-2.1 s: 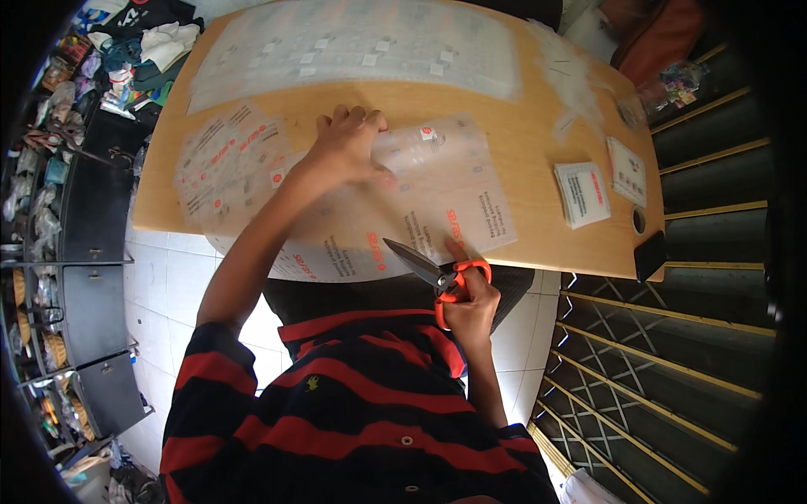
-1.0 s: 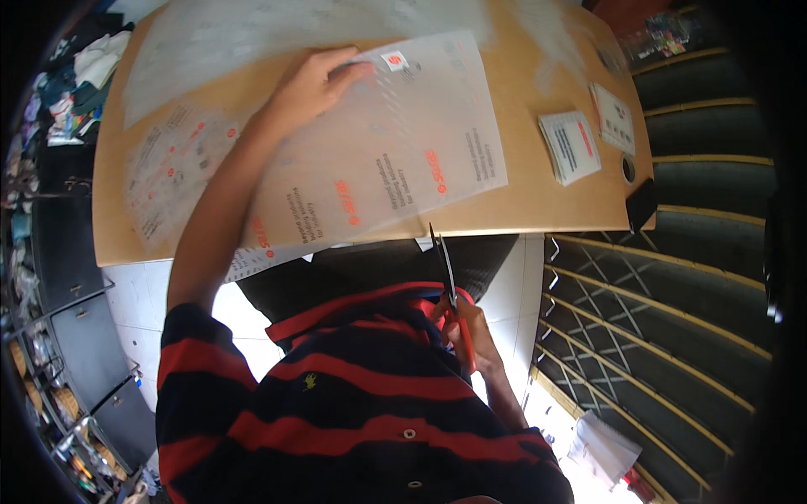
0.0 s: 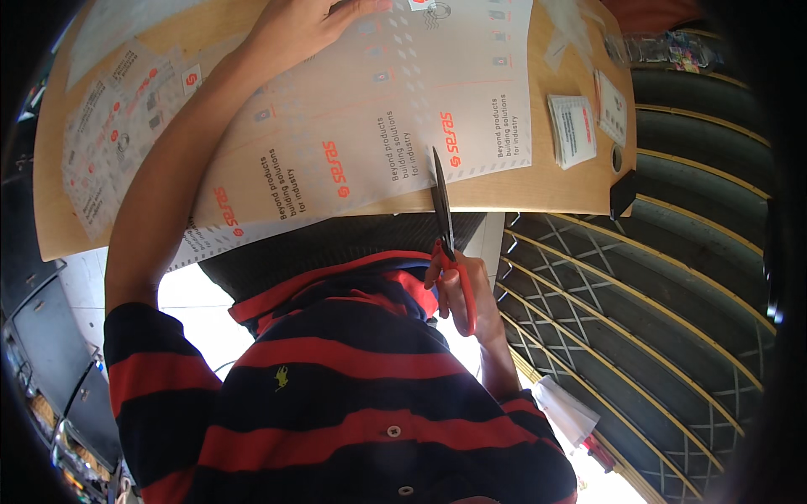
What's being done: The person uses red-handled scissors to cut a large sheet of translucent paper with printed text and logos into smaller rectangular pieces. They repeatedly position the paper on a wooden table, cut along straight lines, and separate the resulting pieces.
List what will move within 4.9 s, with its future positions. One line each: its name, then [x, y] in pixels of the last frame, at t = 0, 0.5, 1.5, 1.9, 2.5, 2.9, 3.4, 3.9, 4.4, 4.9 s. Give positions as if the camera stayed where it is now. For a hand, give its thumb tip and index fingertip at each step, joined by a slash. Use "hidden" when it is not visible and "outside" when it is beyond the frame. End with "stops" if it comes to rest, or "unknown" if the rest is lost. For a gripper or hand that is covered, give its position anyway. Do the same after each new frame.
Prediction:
red-handled scissors: [449, 249] [446, 245] [449, 223] [456, 216] [468, 201] [473, 193] [471, 189] [473, 155] [469, 143] [470, 131]
large translucent printed sheet: [347, 120] [346, 119] [349, 117] [350, 113] [353, 109] [359, 105] [357, 109] [354, 103] [349, 112] [349, 111]
left hand: [375, 4]/outside [374, 4]/outside [377, 2]/outside outside outside outside outside outside outside outside
right hand: [450, 271]/[434, 278] [447, 269]/[432, 285] [439, 238]/[442, 272] [451, 241]/[449, 259] [462, 233]/[454, 217] [463, 218]/[466, 235] [465, 219]/[465, 225] [456, 179]/[467, 200] [455, 175]/[473, 195] [452, 154]/[475, 179]

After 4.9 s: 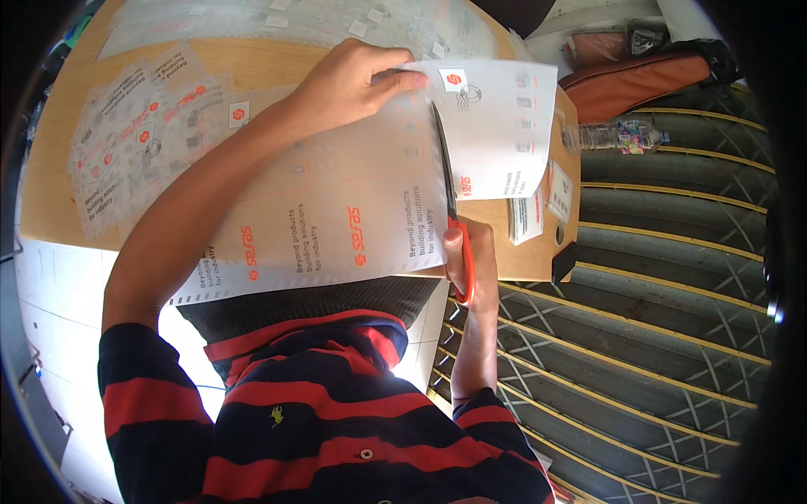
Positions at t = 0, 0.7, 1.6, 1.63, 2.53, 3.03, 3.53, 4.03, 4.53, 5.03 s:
red-handled scissors: [454, 214] [449, 196] [445, 182] [445, 182] [468, 266] [449, 281] [431, 304] [375, 331] [374, 319] [370, 316]
large translucent printed sheet: [359, 183] [353, 181] [306, 194] [307, 193] [383, 204] stops
translucent paper piece with stamp logo: hidden hidden [460, 151] [460, 151] [460, 151] [451, 148] [507, 148] [372, 221] [356, 231] [352, 231]
left hand: [425, 84]/[401, 84] [417, 81]/[400, 89] [414, 106]/[395, 110] [413, 106]/[395, 110] [419, 105]/[379, 94] [416, 116]/[411, 63] [465, 122]/[453, 102] [309, 254]/[299, 229] [296, 273]/[284, 248] [293, 275]/[276, 244]
right hand: [445, 233]/[448, 252] [431, 211]/[448, 230] [435, 199]/[441, 228] [433, 198]/[441, 228] [461, 282]/[441, 285] [435, 295]/[426, 301] [429, 329]/[400, 321] [380, 350]/[359, 341] [383, 333]/[361, 338] [366, 335]/[361, 335]

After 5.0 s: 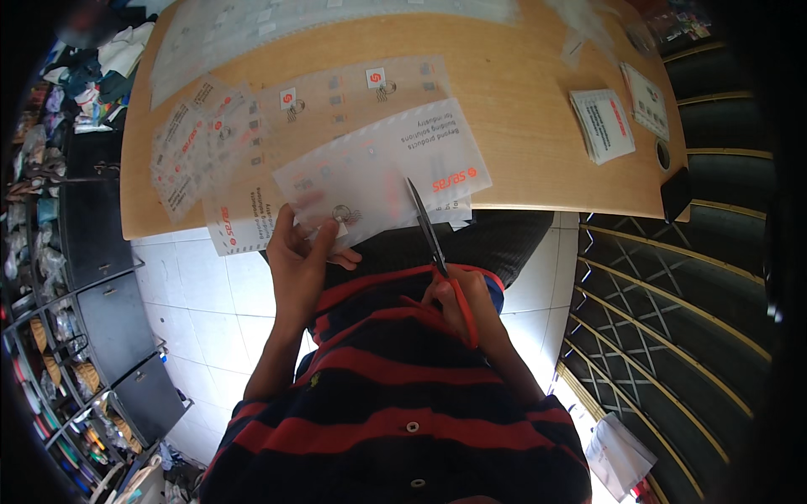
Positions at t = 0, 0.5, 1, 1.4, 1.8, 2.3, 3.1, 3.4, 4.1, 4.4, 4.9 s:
red-handled scissors: [440, 265] [442, 265] [439, 267] [437, 255] [435, 257] [430, 250] [425, 237] [411, 236] [541, 247] [567, 264] [579, 240]
translucent paper piece with stamp logo: [381, 171] [382, 170] [380, 168] [385, 173] [381, 175] [390, 186] [366, 203] [337, 206] [454, 225] [523, 216] [510, 219]
small translucent paper piece with text: hidden hidden hidden hidden hidden hidden hidden [422, 154] [422, 154] [422, 154] [443, 150]
left hand: [332, 222]/[320, 198] [334, 220]/[324, 198] [334, 221]/[322, 198] [338, 225]/[328, 206] [336, 225]/[326, 201] [342, 233]/[331, 209] [342, 242]/[332, 213] [323, 242]/[311, 212] [428, 248]/[424, 224] [432, 236]/[437, 196] [449, 213]/[452, 185]
right hand: [432, 284]/[433, 286] [429, 289]/[433, 282] [425, 289]/[429, 287] [431, 268]/[431, 293] [418, 280]/[431, 283] [416, 270]/[422, 279] [423, 234]/[423, 278] [396, 247]/[404, 266] [492, 253]/[484, 255] [537, 251]/[547, 227] [550, 233]/[528, 228]

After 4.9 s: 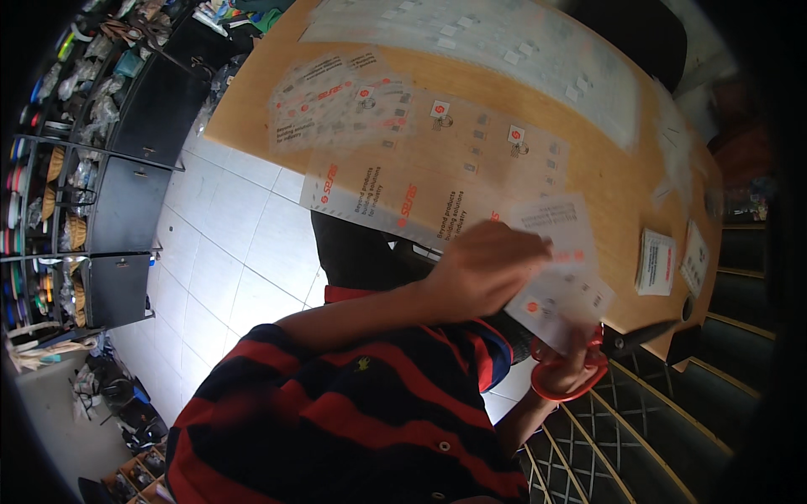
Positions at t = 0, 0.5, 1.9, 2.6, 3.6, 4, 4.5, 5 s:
red-handled scissors: [603, 345] [545, 296] [507, 351] [517, 329] [517, 331] [516, 327] [519, 314] [518, 309]
large translucent printed sheet: [435, 174] [435, 174] [487, 189] [487, 194] [487, 207] [489, 214] [487, 220] [485, 221]
translucent paper piece with stamp logo: [561, 306] [396, 138] hidden hidden hidden hidden hidden hidden
small translucent paper piece with text: [555, 231] [406, 112] hidden hidden hidden hidden hidden hidden
left hand: [530, 279]/[545, 260] [346, 156]/[370, 129] [490, 268]/[509, 258] [489, 274]/[511, 265] [500, 288]/[510, 284] [497, 296]/[507, 294] [493, 305]/[507, 301] [491, 305]/[503, 301]
right hand: [585, 331]/[568, 320] [516, 298]/[517, 281] [503, 363]/[484, 369] [510, 340]/[491, 354] [523, 338]/[496, 372] [514, 332]/[495, 366] [525, 316]/[497, 356] [525, 311]/[496, 352]

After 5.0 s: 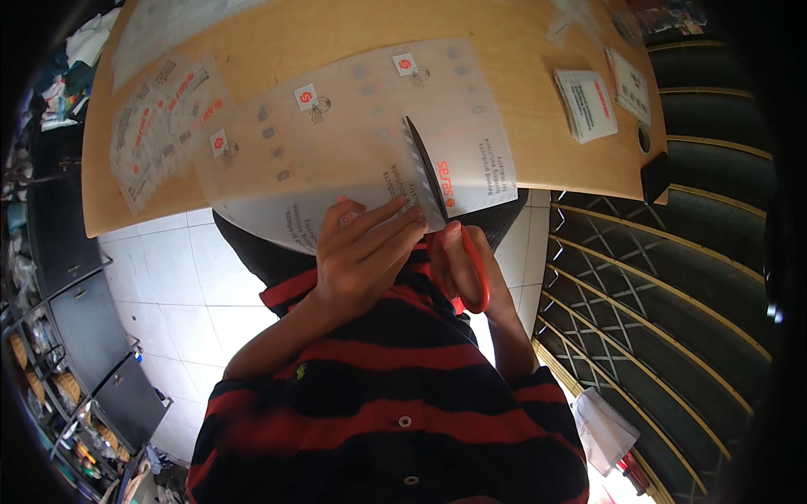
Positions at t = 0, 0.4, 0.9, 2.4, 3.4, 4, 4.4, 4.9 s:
red-handled scissors: [445, 220] [442, 215] [437, 205] [428, 177] [438, 150] [513, 148] [565, 216] [558, 231]
large translucent printed sheet: [356, 149] [349, 144] [350, 157] [315, 193] [313, 164] [301, 128] [312, 81] [320, 70]
translucent paper strip with text and stamp logo: hidden hidden hidden [466, 131] [466, 131] [466, 131] [466, 131] [471, 173]
left hand: [409, 235]/[418, 225] [397, 234]/[406, 221] [393, 243]/[404, 234] [393, 278]/[398, 270] [370, 234]/[377, 226] [372, 144]/[369, 130] [424, 135]/[432, 99] [436, 197]/[456, 201]
right hand: [451, 222]/[447, 275] [441, 214]/[445, 271] [437, 205]/[441, 262] [438, 169]/[412, 200] [462, 126]/[444, 199] [528, 153]/[486, 217] [572, 229]/[524, 254] [526, 235]/[516, 253]

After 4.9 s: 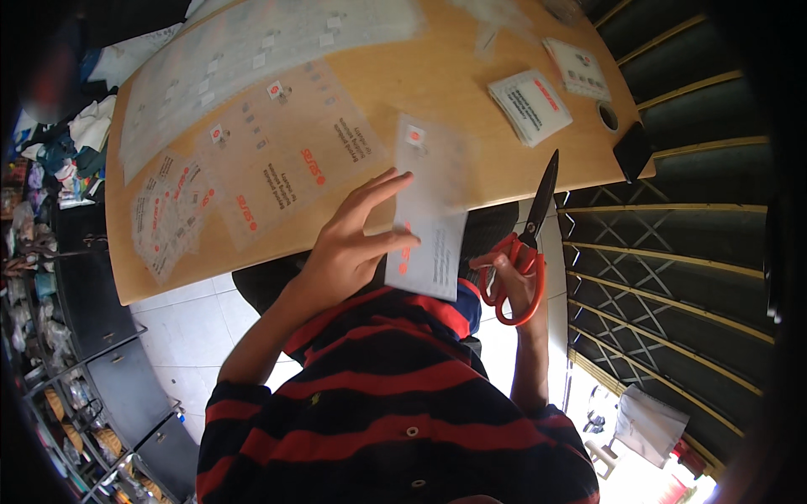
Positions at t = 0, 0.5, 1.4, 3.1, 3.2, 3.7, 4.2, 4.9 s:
red-handled scissors: [528, 239] [472, 214] [401, 250] [398, 241] [399, 239] [397, 239] [397, 240] [405, 238]
translucent paper strip with text and stamp logo: [429, 208] [379, 202] [365, 146] [365, 146] [363, 145] [372, 157] [379, 165] [385, 169]
left hand: [394, 238]/[410, 237] [345, 192]/[350, 157] [331, 127]/[338, 126] [327, 125]/[322, 135] [326, 125]/[322, 134] [333, 135]/[332, 139] [345, 140]/[344, 146] [347, 136]/[353, 147]
right hand: [495, 252]/[493, 271] [412, 230]/[432, 239] [389, 275]/[402, 280] [384, 259]/[408, 274] stops

